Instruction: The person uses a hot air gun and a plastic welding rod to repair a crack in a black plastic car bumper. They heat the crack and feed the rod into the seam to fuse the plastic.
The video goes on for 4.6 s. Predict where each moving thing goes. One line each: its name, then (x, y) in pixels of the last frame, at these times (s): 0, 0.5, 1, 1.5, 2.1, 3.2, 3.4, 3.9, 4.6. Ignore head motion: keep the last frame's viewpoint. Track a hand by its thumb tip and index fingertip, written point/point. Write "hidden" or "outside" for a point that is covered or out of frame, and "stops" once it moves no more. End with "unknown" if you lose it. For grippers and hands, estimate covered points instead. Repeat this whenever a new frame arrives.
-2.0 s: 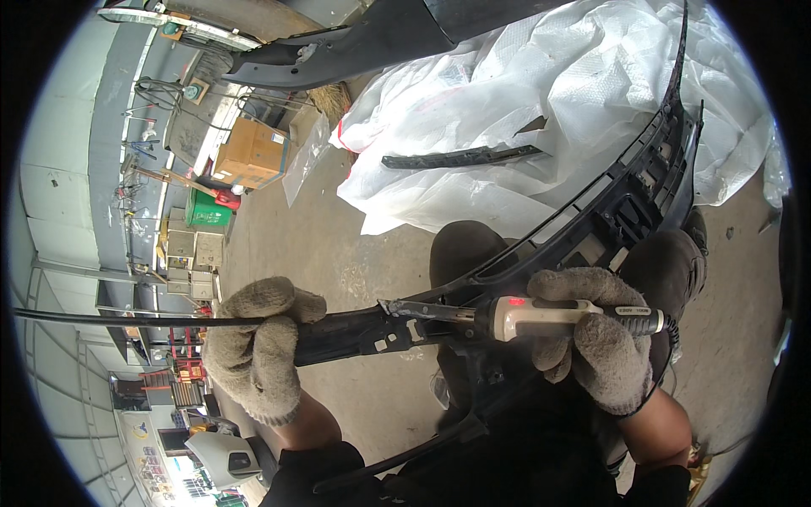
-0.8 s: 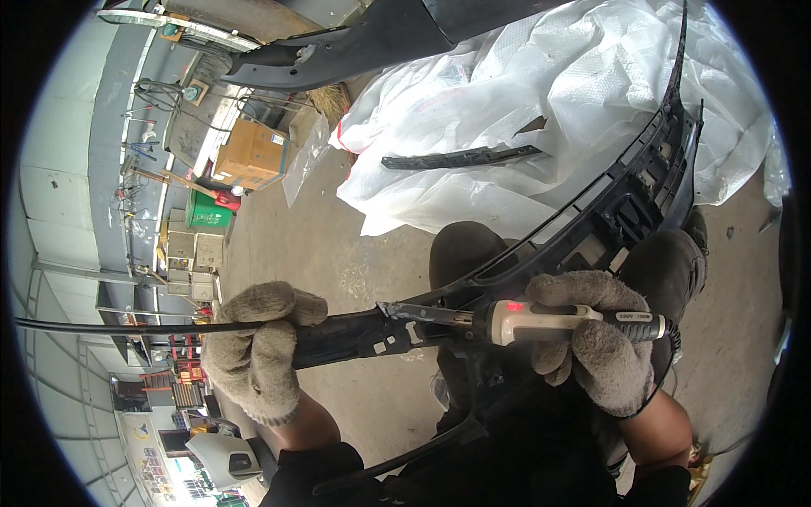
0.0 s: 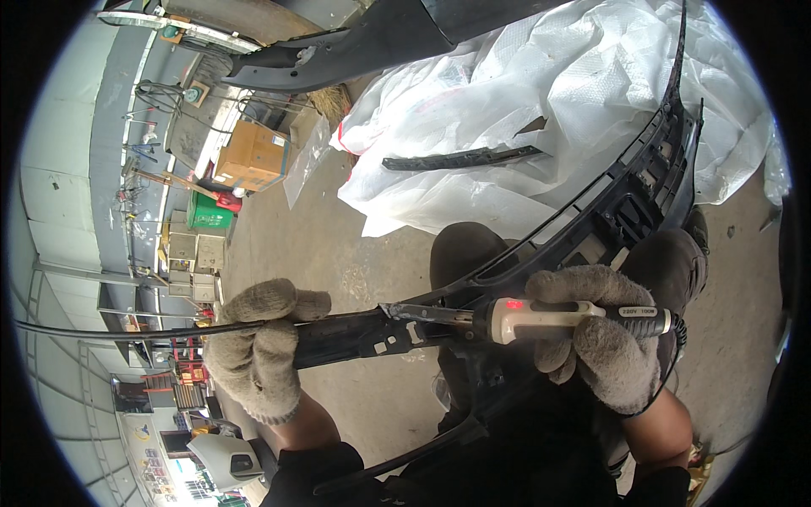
thin black plastic welding rod: (190, 332) (192, 345) (195, 362) (196, 368) (197, 374) (202, 382) (204, 387) stops

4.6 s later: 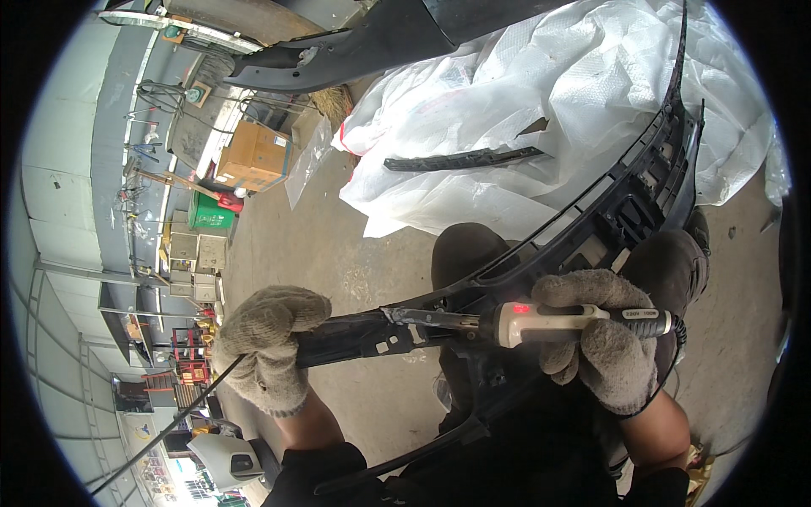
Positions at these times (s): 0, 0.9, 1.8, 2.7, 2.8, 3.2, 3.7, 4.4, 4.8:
thin black plastic welding rod: (207, 392) (209, 396) (209, 396) (214, 282) (237, 271) (346, 253) (378, 249) stops
left hand: (283, 353)/(279, 307) (284, 356)/(279, 307) (282, 354)/(279, 308) (202, 294)/(200, 269) (230, 276)/(230, 255) (353, 242)/(362, 226) (403, 233)/(410, 217) stops
right hand: (586, 336)/(551, 282) (587, 337)/(549, 287) (582, 340)/(548, 291) (591, 329)/(553, 276) (591, 328)/(556, 277) (599, 315)/(552, 277) (602, 305)/(552, 276) (597, 324)/(555, 278) (592, 330)/(554, 278)

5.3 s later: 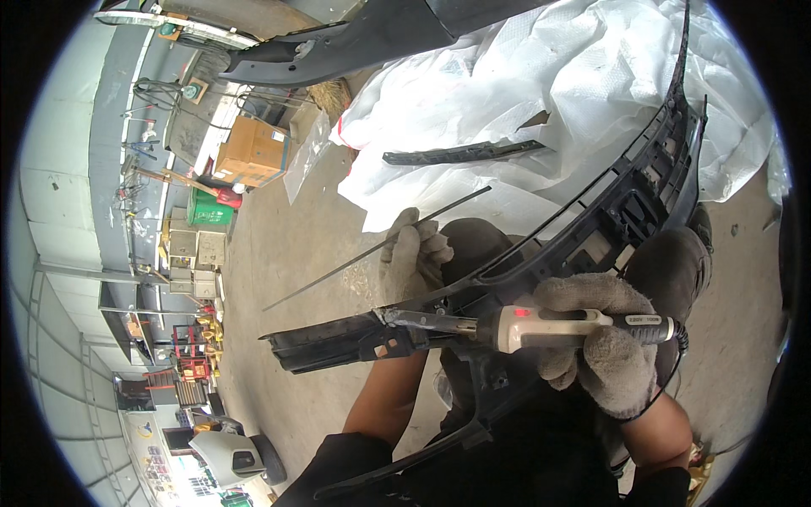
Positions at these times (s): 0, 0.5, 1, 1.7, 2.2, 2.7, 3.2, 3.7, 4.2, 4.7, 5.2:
beige plastic welding iron: (536, 327) (539, 320) (538, 324) (581, 276) (599, 231) (630, 176) (527, 219) (499, 221) (478, 230) (487, 230) (484, 232)
black plastic bumper grille: (549, 264) (548, 262) (547, 263) (530, 279) (545, 272) (534, 277) (517, 288) (532, 282) stops
right hand: (600, 339)/(557, 288) (606, 312)/(556, 282) (605, 326)/(557, 286) (604, 344)/(599, 275) (667, 307)/(633, 277) (678, 211)/(637, 134) (549, 223)/(536, 174) (539, 214)/(516, 178) (501, 234)/(492, 194) (503, 229)/(498, 185) (507, 224)/(495, 189)

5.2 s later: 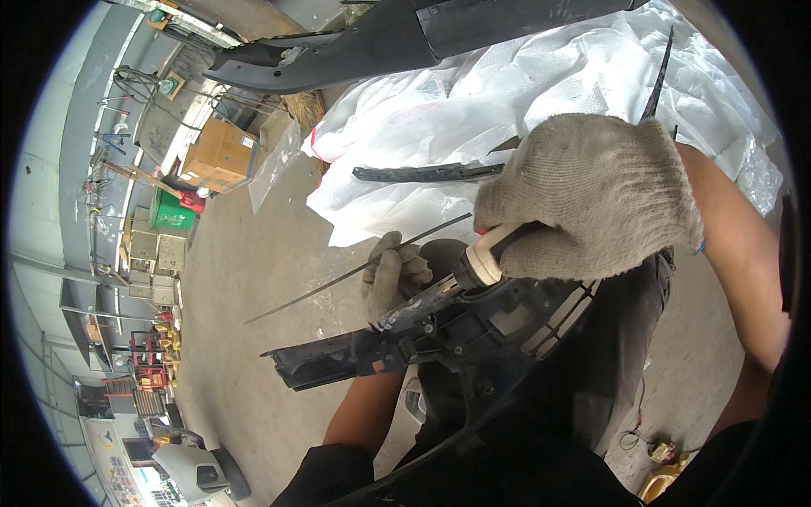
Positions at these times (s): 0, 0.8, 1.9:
beige plastic welding iron: (483, 260) (480, 254) (503, 284)
black plastic bumper grille: (517, 304) (516, 304) (502, 317)
right hand: (506, 254)/(492, 220) (511, 241)/(498, 210) (531, 295)/(530, 255)

